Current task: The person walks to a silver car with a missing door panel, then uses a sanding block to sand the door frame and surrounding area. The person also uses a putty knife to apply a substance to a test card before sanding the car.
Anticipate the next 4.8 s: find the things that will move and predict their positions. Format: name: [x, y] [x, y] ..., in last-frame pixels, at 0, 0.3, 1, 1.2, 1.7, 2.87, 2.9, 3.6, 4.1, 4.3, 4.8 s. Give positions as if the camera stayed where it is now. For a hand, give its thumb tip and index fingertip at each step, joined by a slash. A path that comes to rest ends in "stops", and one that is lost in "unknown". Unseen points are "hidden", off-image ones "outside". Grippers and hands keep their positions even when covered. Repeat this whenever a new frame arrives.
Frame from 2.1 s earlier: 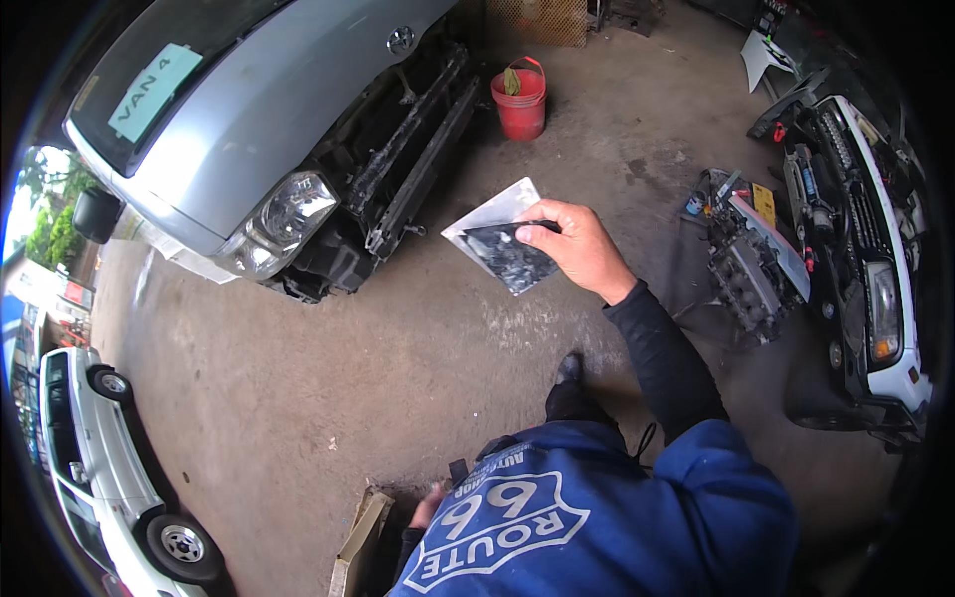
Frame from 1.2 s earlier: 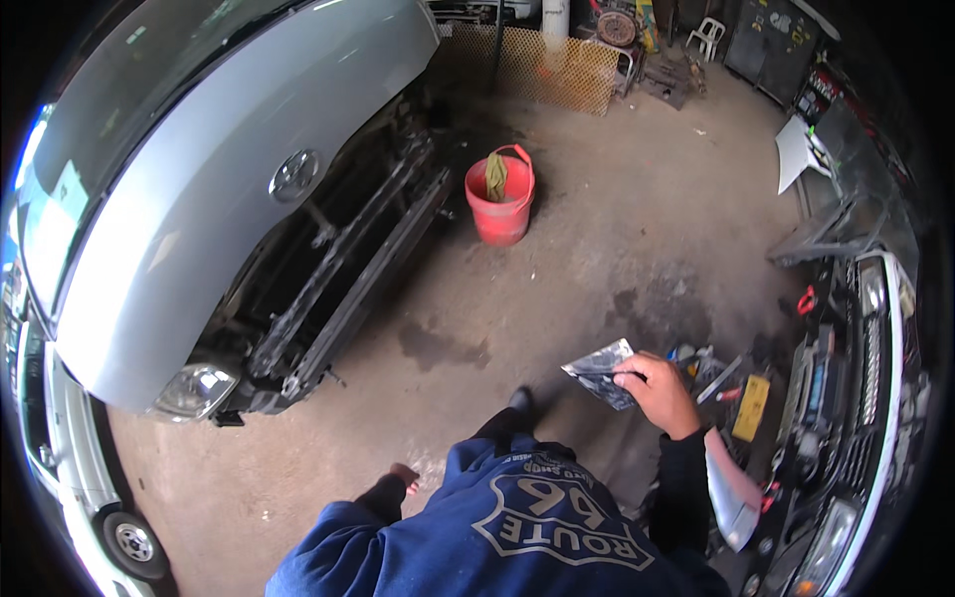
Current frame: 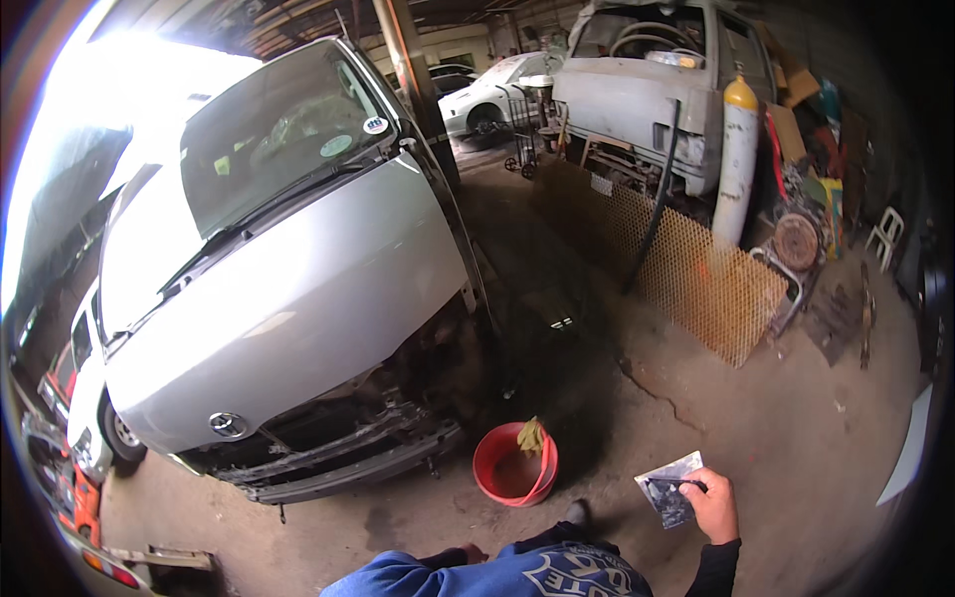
square silver metal spreader: [670, 478] [674, 382] [628, 256] [603, 250] [540, 217] [490, 217] [490, 218] [474, 219] [478, 214] [482, 215] [485, 202]
dark tapered metal spreader: [673, 501] [682, 398] [640, 263] [615, 256] [551, 221] [497, 221] [497, 221] [481, 221] [485, 217] [490, 217] [496, 204]
left hand: [483, 565]/[479, 563] [543, 471]/[542, 470] [564, 392]/[557, 405] [586, 319]/[583, 340] [537, 214]/[535, 225] [352, 72]/[343, 54] [350, 69]/[341, 52] [358, 80]/[348, 60] [347, 68]/[344, 50] [348, 68]/[342, 49] [375, 99]/[368, 74]
right hand: [685, 489]/[688, 484] [692, 386]/[692, 382] [639, 253]/[637, 250] [612, 246]/[610, 245] [549, 213]/[546, 214] [502, 214]/[500, 217] [502, 215]/[499, 218] [483, 216]/[480, 219] [487, 211]/[485, 214] [492, 211]/[490, 214] [494, 198]/[491, 201]

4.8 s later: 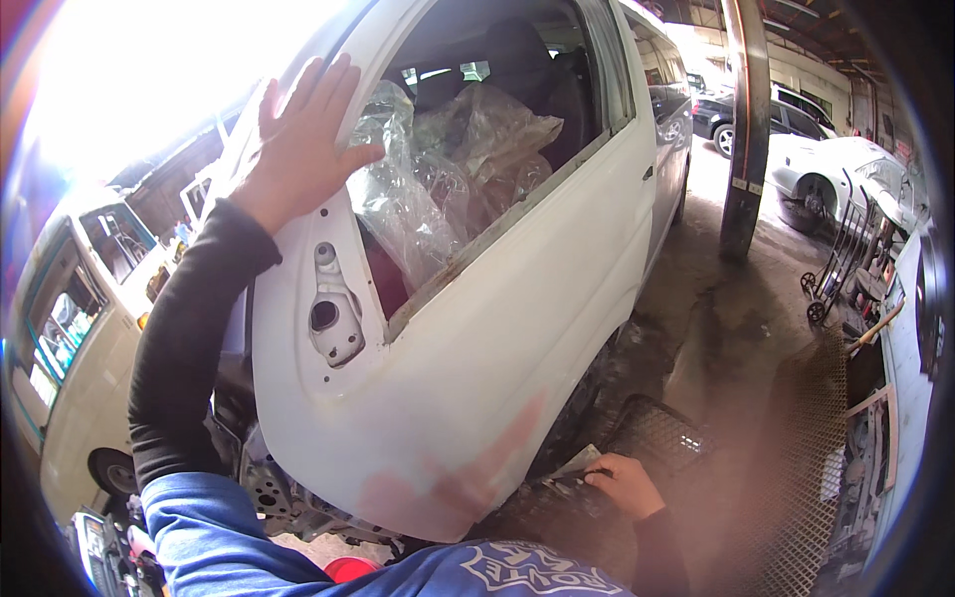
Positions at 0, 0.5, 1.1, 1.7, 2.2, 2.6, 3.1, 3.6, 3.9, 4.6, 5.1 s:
square silver metal spreader: [573, 466] [563, 461] [583, 444] [569, 455] [574, 481] [576, 495] [579, 506] [572, 512] [532, 525] outside hidden
dark tapered metal spreader: [579, 490] [569, 482] [579, 462] [563, 468] [568, 499] [572, 513] [578, 526] [575, 531] [545, 545] outside outside
left hand: [371, 143]/[352, 66] [321, 274]/[294, 184] [440, 8]/outside outside [451, 15]/outside [425, 50]/outside [388, 117]/[368, 47] [345, 229]/[323, 143] [325, 430]/[321, 406] outside unknown
right hand: [589, 479]/[589, 471] [579, 473]/[577, 466] [593, 457]/[594, 451] [586, 471]/[587, 468] [583, 497]/[584, 490] [588, 513]/[589, 505] [593, 522]/[594, 514] [590, 526]/[590, 518] [553, 535]/[551, 523] outside outside

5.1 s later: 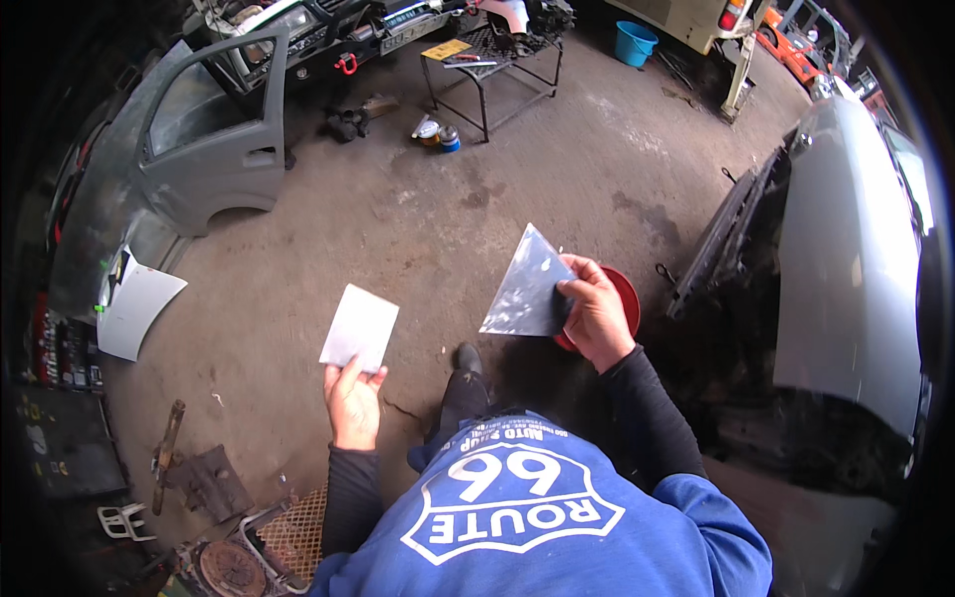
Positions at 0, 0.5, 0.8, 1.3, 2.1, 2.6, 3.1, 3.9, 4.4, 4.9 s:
square silver metal spreader: [360, 330] [363, 219] [343, 236] [351, 197] [395, 116] [433, 90] [442, 100] [442, 98] stops
dark tapered metal spreader: [530, 291] [444, 207] [482, 224] [457, 184] [433, 147] [442, 153] [442, 153] [458, 167] [468, 176] [442, 176]
round metal can lid: [448, 134] [448, 134] [448, 134] [448, 134] [448, 134] [450, 134] [449, 133] [465, 125] [466, 144] [429, 146]
left hand: [355, 357]/[346, 338] [342, 220]/[345, 217] [332, 226]/[337, 225] [357, 191]/[357, 202] [400, 105]/[402, 111] [428, 78]/[431, 81] [437, 85]/[444, 89] [438, 85]/[444, 89] [426, 80]/[434, 82] [428, 82]/[437, 83]
right hand: [560, 283]/[556, 260] [420, 167]/[418, 174] [461, 206]/[460, 209] [454, 173]/[458, 178] [436, 138]/[453, 128] [444, 145]/[458, 131] [445, 144]/[458, 130] [480, 133]/[478, 137] [482, 161]/[479, 164] [447, 163]/[446, 171]

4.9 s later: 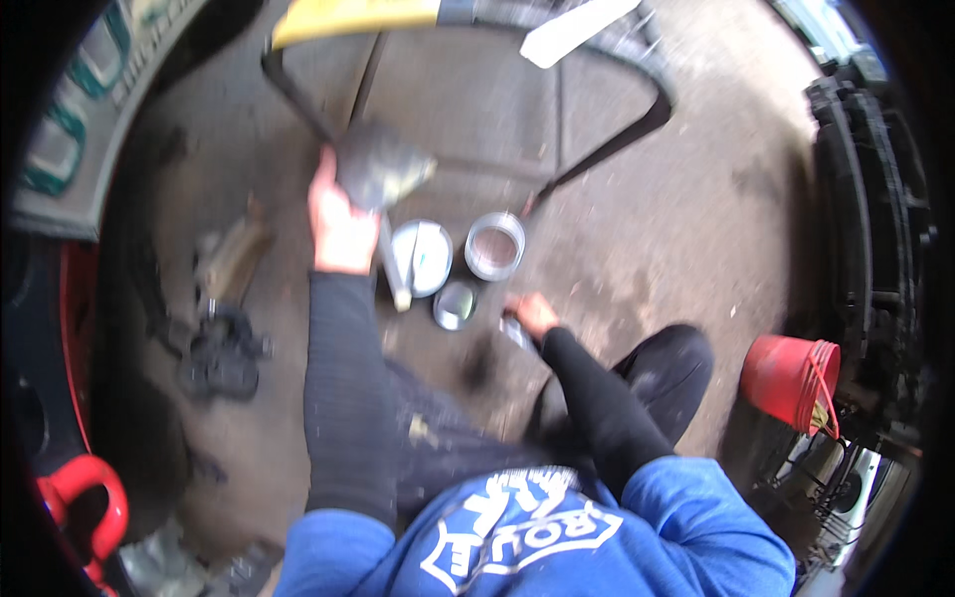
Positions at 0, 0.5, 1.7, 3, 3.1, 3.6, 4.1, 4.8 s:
square silver metal spreader: [382, 166] [405, 163] [410, 167] [436, 195] [444, 197] [475, 208] [474, 207] [456, 194]
dark tapered metal spreader: [518, 333] [656, 191] [552, 315] [622, 291] [637, 299] [694, 316] [595, 363] [637, 370]
long flat metal mixing stick: [563, 37] [563, 37] [544, 249] [575, 229] [588, 227] [613, 215] [556, 261] [624, 240]
left hand: [326, 147]/[354, 130] [359, 147]/[379, 137] [390, 147]/[390, 141] [430, 169]/[430, 168] [440, 172]/[438, 170] [460, 174]/[477, 177] [460, 179]/[481, 184] [428, 174]/[447, 173]
right hand: [500, 298]/[504, 310] [590, 98]/outside [529, 252]/[529, 242] [601, 222]/[591, 238] [615, 216]/[605, 232] [661, 208]/[641, 215] [578, 303]/[573, 270] [660, 277]/[648, 255]

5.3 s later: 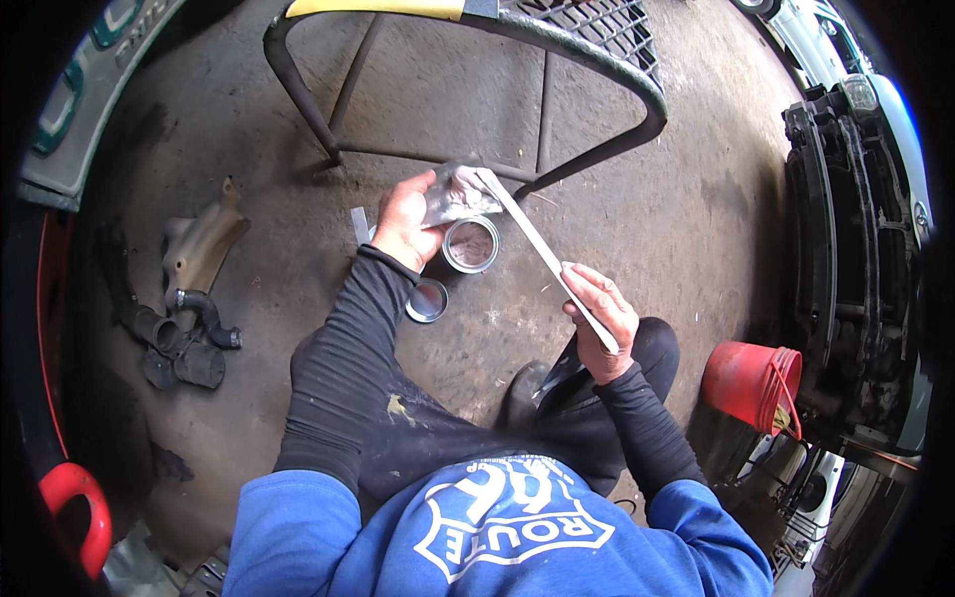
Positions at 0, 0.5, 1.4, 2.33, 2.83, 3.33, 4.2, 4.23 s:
square silver metal spreader: [460, 193] [440, 156] [519, 253] [525, 272] [526, 279] [529, 278] [530, 283] [531, 287]
dark tapered metal spreader: [561, 373] [527, 290] [582, 218] [573, 216] [582, 225] [583, 224] [564, 211] [559, 215]
long flat metal mixing stick: [548, 258] [492, 241] [440, 229] stops
left hand: [429, 171]/[449, 170] [393, 126]/[414, 123] [502, 206]/[528, 216] [514, 224]/[534, 222] [518, 231]/[537, 232] [519, 226]/[540, 230] stops
right hand: [566, 313]/[564, 281] [524, 238]/[518, 246] [606, 232]/[602, 225] [628, 204]/[626, 194] [651, 204]/[637, 212] [647, 205]/[635, 209] [587, 268]/[586, 208] [581, 266]/[581, 212]

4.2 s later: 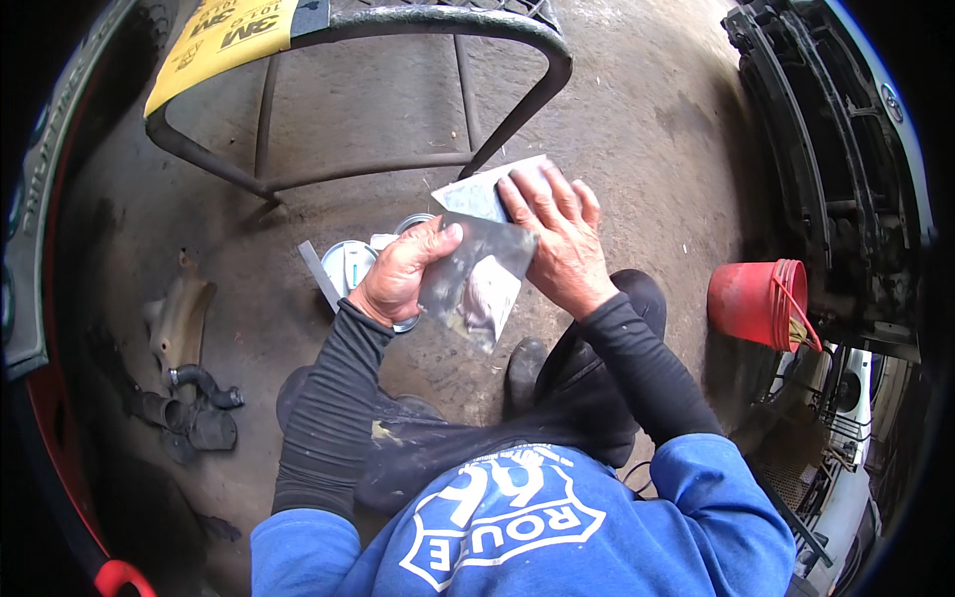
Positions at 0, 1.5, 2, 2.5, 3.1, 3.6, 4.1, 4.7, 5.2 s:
square silver metal spreader: [477, 279] [464, 229] [436, 214] [433, 215] [439, 221] [436, 219] [441, 219] [446, 223] [455, 230]
dark tapered metal spreader: [489, 194] [458, 164] [422, 149] [415, 163] [425, 166] [420, 165] [426, 166] [434, 168] [444, 172]
red hardener tube: outside outside [589, 4] [523, 230] [526, 239] [555, 255] [534, 251] stops
small white tube cap: outside outside [592, 74] [546, 281] [559, 284] [520, 313] [483, 339] stops
left hand: [444, 218]/[477, 214] [433, 196]/[453, 187] [393, 182]/[422, 168] [397, 179]/[424, 168] [406, 180]/[430, 171] [403, 179]/[429, 171] [416, 184]/[439, 176] [425, 186]/[443, 179] [436, 190]/[455, 185]
right hand: [532, 238]/[512, 184] outside [629, 21]/[571, 8] [544, 261]/[531, 245] [548, 244]/[536, 254] [545, 265]/[531, 250] [542, 249]/[537, 269] [540, 249]/[531, 251] [545, 243]/[542, 253]

